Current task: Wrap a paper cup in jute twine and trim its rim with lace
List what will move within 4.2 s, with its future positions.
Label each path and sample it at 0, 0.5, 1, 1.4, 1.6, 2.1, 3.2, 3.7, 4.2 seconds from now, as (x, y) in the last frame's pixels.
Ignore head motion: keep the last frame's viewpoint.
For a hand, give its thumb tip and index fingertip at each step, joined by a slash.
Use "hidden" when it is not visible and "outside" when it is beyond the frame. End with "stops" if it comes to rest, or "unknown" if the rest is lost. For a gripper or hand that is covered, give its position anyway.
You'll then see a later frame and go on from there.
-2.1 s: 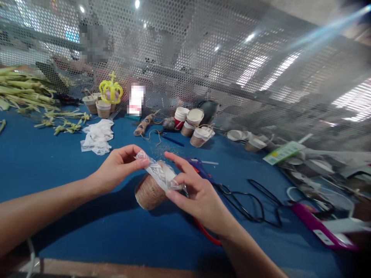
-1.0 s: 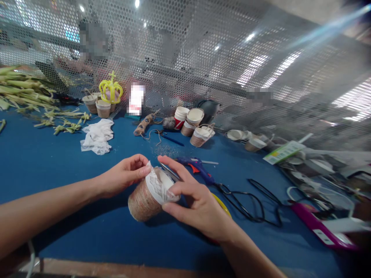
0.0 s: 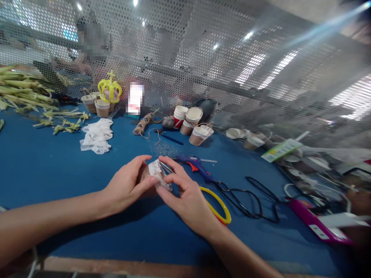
twine-wrapped paper cup: (151, 181) (151, 183) (151, 184) (147, 184) (147, 184) (146, 183) (150, 184) (153, 172) (154, 172)
white lace strip: (158, 173) (160, 175) (159, 179) (158, 179) (159, 178) (157, 175) (160, 176) (155, 163) (156, 160)
left hand: (155, 176)/(152, 159) (153, 175)/(149, 178) (154, 173)/(148, 168) (154, 163)/(155, 164) (155, 166)/(156, 165) (157, 184)/(156, 166) (162, 178)/(157, 165) (154, 164)/(155, 157) (150, 159)/(160, 160)
right hand: (159, 186)/(160, 191) (159, 188)/(161, 193) (159, 191)/(161, 197) (159, 190)/(163, 195) (159, 190)/(164, 194) (161, 188)/(163, 191) (179, 169)/(172, 167) (173, 180)/(160, 177) (189, 177)/(172, 170)

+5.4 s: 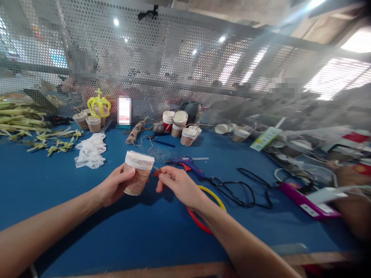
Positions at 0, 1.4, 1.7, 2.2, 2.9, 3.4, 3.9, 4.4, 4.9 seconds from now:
white lace strip: (139, 162) (144, 177) (144, 177) (146, 178) (144, 176) (144, 174) (145, 177) (143, 174) (142, 170)
blue hot glue gun: (188, 164) (195, 154) (184, 168) stops
left hand: (137, 168)/(145, 167) (147, 191)/(145, 164) (147, 191)/(147, 167) (148, 192)/(148, 167) (147, 189)/(146, 165) (147, 188)/(146, 164) (146, 192)/(147, 167) (146, 187)/(145, 163) (144, 183)/(142, 160)
right hand: (158, 174)/(156, 180) (182, 161)/(180, 165) (175, 174)/(171, 176) (174, 173)/(170, 177) (175, 175)/(167, 177) (174, 173)/(168, 178) (173, 172)/(169, 177) (174, 171)/(165, 170) (176, 171)/(166, 173)

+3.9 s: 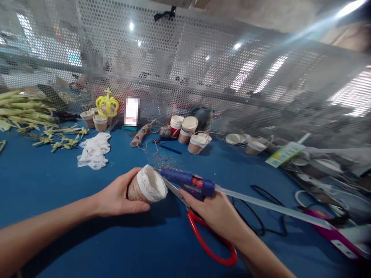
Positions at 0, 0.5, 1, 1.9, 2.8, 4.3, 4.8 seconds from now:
twine-wrapped paper cup: (147, 185) (145, 180) (143, 176) (144, 182) (145, 184) (144, 179) (145, 180)
white lace strip: (148, 188) (146, 184) (145, 180) (142, 185) (146, 188) (139, 186) (143, 186)
blue hot glue gun: (192, 183) (193, 182) (194, 183) (196, 172) (194, 177) (194, 172) (198, 175)
left hand: (148, 207)/(151, 177) (148, 201)/(149, 171) (147, 196)/(146, 168) (139, 195)/(150, 173) (144, 203)/(153, 175) (141, 198)/(152, 170) (142, 200)/(148, 170)
right hand: (181, 187)/(176, 191) (182, 186)/(171, 183) (184, 186)/(172, 187) (190, 179)/(188, 187) (181, 186)/(186, 198) (187, 180)/(184, 191) (188, 186)/(189, 194)

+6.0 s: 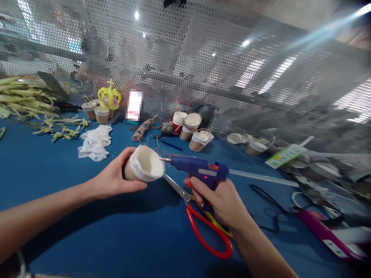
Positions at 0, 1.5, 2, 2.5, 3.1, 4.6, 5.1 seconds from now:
twine-wrapped paper cup: (143, 165) (141, 161) (141, 162) (143, 166) (142, 165) (147, 172) (149, 185)
white lace strip: (140, 171) (140, 165) (140, 165) (142, 168) (141, 166) (144, 178) (148, 190)
left hand: (146, 184)/(143, 155) (143, 177)/(140, 150) (142, 177)/(140, 151) (143, 179)/(143, 153) (137, 175)/(141, 150) (145, 190)/(150, 163) (144, 203)/(157, 176)
right hand: (189, 176)/(186, 185) (188, 180)/(185, 183) (187, 180)/(184, 182) (188, 178)/(185, 177) (185, 182)/(183, 176) (188, 181)/(195, 193) (189, 184)/(202, 201)

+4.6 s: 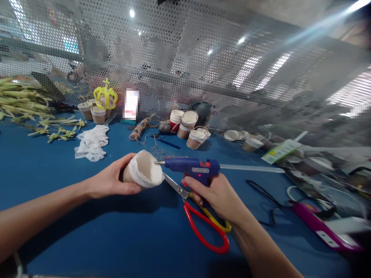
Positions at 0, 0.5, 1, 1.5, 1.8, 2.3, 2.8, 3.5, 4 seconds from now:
twine-wrapped paper cup: (143, 170) (145, 183) (146, 170) (148, 178) (148, 178) (148, 177) (144, 175) (139, 168) (140, 167)
white lace strip: (140, 176) (144, 188) (142, 178) (145, 184) (146, 184) (146, 182) (141, 181) (138, 177) (137, 175)
blue hot glue gun: (195, 168) (196, 171) (200, 164) (194, 165) (189, 168) (191, 169) (194, 169) (185, 164) (189, 168)
left hand: (141, 188)/(146, 162) (139, 200)/(153, 174) (146, 189)/(147, 158) (153, 197)/(150, 169) (152, 198)/(150, 169) (151, 197)/(150, 170) (146, 192)/(145, 164) (146, 188)/(142, 158) (146, 185)/(142, 159)
right hand: (184, 178)/(191, 190) (185, 181)/(198, 197) (190, 172)/(186, 182) (184, 173)/(184, 183) (180, 177)/(181, 186) (182, 180)/(186, 189) (186, 181)/(186, 189) (181, 171)/(176, 174) (175, 175)/(174, 186)

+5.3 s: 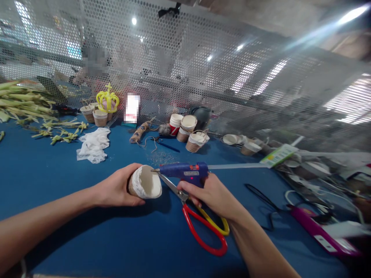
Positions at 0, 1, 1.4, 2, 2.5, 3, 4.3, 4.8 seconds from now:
twine-wrapped paper cup: (144, 182) (144, 180) (143, 177) (144, 184) (143, 178) (142, 169) (144, 177) (143, 176)
white lace strip: (139, 186) (138, 183) (138, 181) (138, 188) (136, 184) (134, 176) (142, 183) (141, 179)
blue hot glue gun: (188, 172) (189, 174) (189, 173) (190, 176) (195, 170) (186, 167) (188, 171) (193, 174)
left hand: (144, 203)/(150, 172) (143, 200)/(148, 171) (142, 196)/(146, 167) (142, 206)/(150, 176) (144, 197)/(143, 166) (143, 184)/(143, 157) (141, 192)/(146, 168) (140, 192)/(145, 168)
right hand: (179, 182)/(184, 192) (180, 185)/(184, 195) (180, 186)/(189, 195) (181, 185)/(184, 194) (186, 179)/(184, 189) (182, 172)/(177, 181) (179, 180)/(181, 189) (183, 182)/(182, 186)

